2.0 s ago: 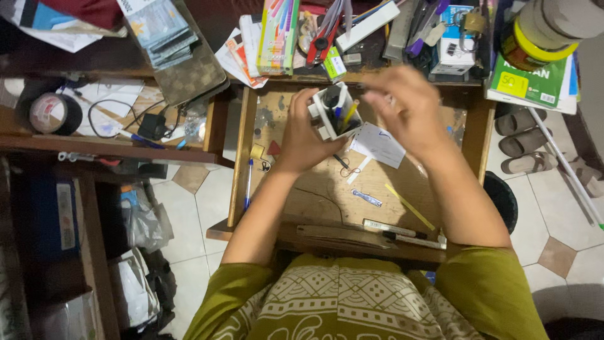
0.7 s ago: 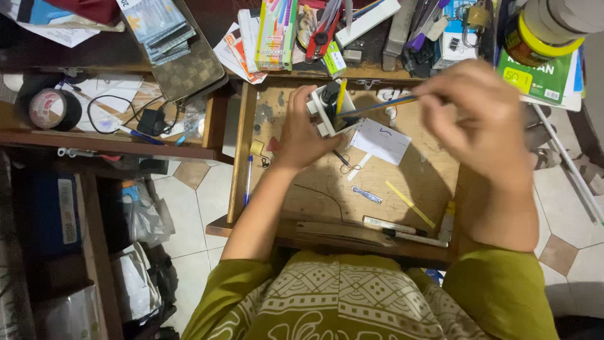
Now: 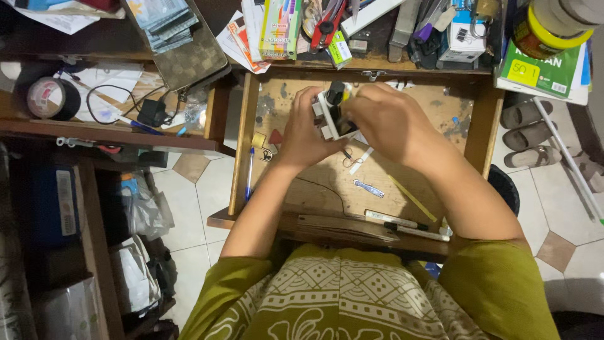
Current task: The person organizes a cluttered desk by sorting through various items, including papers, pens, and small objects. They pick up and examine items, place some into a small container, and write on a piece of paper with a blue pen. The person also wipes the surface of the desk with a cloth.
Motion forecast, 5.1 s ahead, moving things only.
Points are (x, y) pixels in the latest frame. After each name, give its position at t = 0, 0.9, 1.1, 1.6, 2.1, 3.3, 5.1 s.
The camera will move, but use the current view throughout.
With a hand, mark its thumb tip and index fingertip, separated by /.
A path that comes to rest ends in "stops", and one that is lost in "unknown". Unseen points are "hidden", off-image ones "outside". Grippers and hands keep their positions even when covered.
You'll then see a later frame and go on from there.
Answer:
white plastic pen holder: (335, 112) outside outside outside hidden hidden hidden
striped pencil: (305, 51) outside outside hidden hidden hidden hidden
white paper slip with blue mark: (361, 138) (361, 138) (361, 138) (361, 138) (374, 123) hidden hidden
colorful pen box: (280, 28) (280, 28) (280, 28) (252, 10) (255, 35) stops
left hand: (345, 141)/(319, 88) outside outside outside (366, 133)/(367, 116) (385, 90)/(383, 85) (340, 78)/(337, 62)
right hand: (353, 116)/(348, 107) outside outside outside (374, 139)/(384, 114) unknown

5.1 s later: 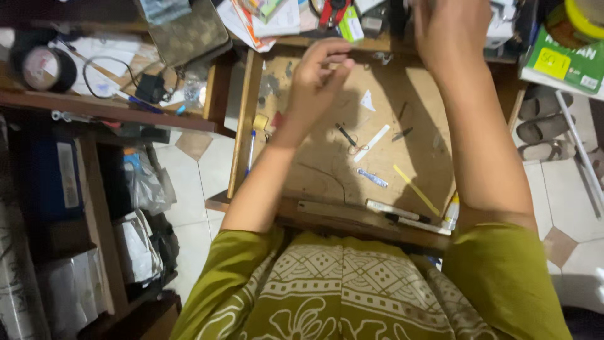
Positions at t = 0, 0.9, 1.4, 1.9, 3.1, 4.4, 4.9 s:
small dark metal nail clipper: (346, 135) (356, 107) (386, 54) hidden hidden hidden hidden
small brass padlock: (260, 122) (260, 122) (260, 122) hidden (292, 100) (334, 93) hidden
left hand: (351, 62)/(348, 44) (346, 105)/(349, 94) (358, 89)/(360, 71) (322, 55)/(329, 38) (272, 118)/(270, 106) (337, 106)/(334, 73) (349, 68)/(341, 38)
right hand: (421, 9)/(424, 1) (359, 112)/(358, 118) (388, 64)/(388, 55) (377, 53)/(381, 49) (296, 101)/(290, 95) (340, 89)/(340, 83) unknown

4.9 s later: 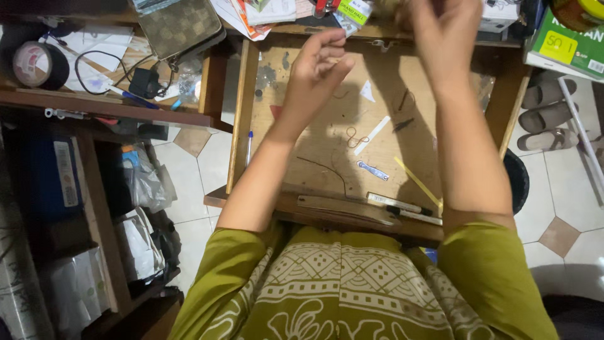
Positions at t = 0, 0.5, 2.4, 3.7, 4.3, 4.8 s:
blue and silver nail clipper: (373, 170) (373, 170) (373, 170) (373, 170) (363, 134) hidden
left hand: (352, 66)/(344, 35) (301, 58)/(302, 47) (306, 92)/(311, 87) (302, 91)/(306, 83) (323, 99)/(328, 89) (367, 72)/(371, 58)

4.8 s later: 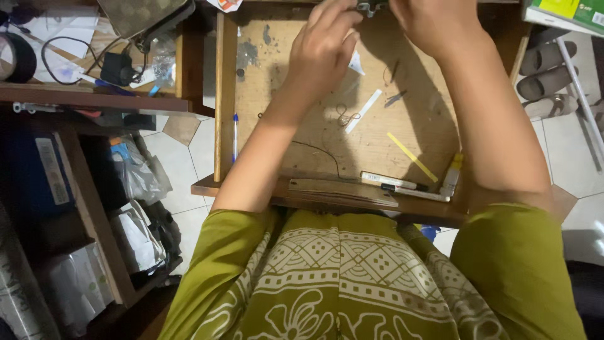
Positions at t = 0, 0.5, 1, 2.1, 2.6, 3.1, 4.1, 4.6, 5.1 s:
thick white marker with black cap: (394, 181) (394, 181) hidden outside outside outside outside outside outside
left hand: (352, 38)/(355, 21) (355, 57)/(357, 49) (352, 99)/(354, 86) outside outside outside outside outside outside

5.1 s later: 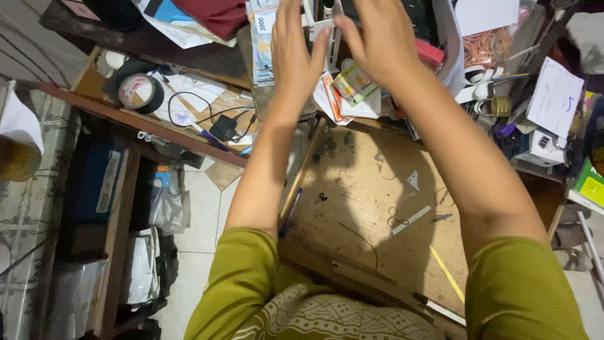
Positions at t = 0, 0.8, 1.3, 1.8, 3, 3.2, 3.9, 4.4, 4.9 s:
white plastic pen holder: (324, 33) hidden hidden hidden (339, 65) stops
white paper slip with blue mark: (555, 97) (555, 97) (555, 97) (555, 97) (555, 97) (515, 113) (386, 194) stops
blue ballpoint pen: (291, 212) hidden hidden (373, 161) (514, 188) (512, 151) (438, 213) (431, 193) (421, 190)
left hand: (325, 32)/(300, 0) (315, 150)/(314, 144) (317, 152)/(316, 148) (332, 156)/(331, 148) (390, 177)/(391, 154) (393, 180)/(395, 163) (373, 192)/(375, 173) (376, 198)/(378, 174) (376, 198)/(379, 176)
right hand: (352, 37)/(353, 20) (329, 192)/(326, 185) (312, 203)/(304, 198) (372, 175)/(369, 171) (487, 157)/(491, 147) (516, 133)/(522, 117) (420, 206)/(424, 196) (408, 191)/(409, 192) (405, 190)/(408, 189)

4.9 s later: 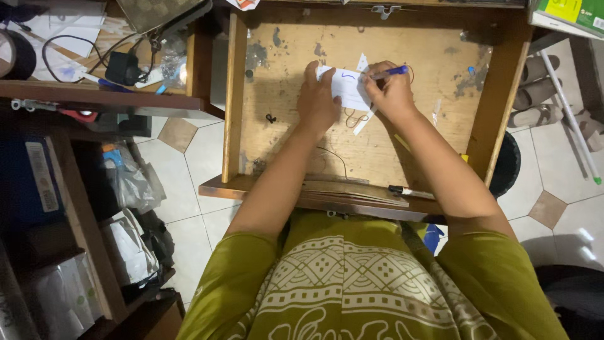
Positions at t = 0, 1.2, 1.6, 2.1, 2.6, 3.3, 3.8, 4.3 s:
white paper slip with blue mark: (345, 88) (347, 88) (345, 88) (344, 94) (349, 92) (357, 92) (348, 76) outside
blue ballpoint pen: (385, 74) (389, 74) (381, 73) (357, 67) (414, 51) (452, 29) (400, 36) outside
left hand: (337, 101)/(333, 71) (337, 101)/(332, 70) (337, 101)/(325, 61) (338, 103)/(321, 68) (333, 94)/(320, 57) (336, 85)/(334, 63) (323, 73)/(313, 47) outside
right hand: (368, 79)/(371, 77) (375, 81)/(376, 78) (364, 78)/(364, 76) (342, 74)/(340, 72) (388, 68)/(385, 62) outside/(454, 56) outside/(399, 18) outside

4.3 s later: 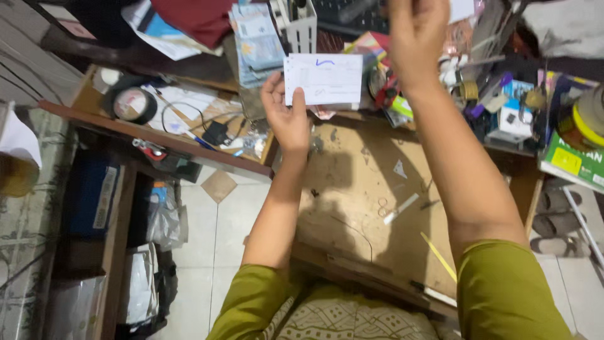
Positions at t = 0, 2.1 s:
left hand: (299, 90)/(277, 73) (377, 156)/(379, 148)

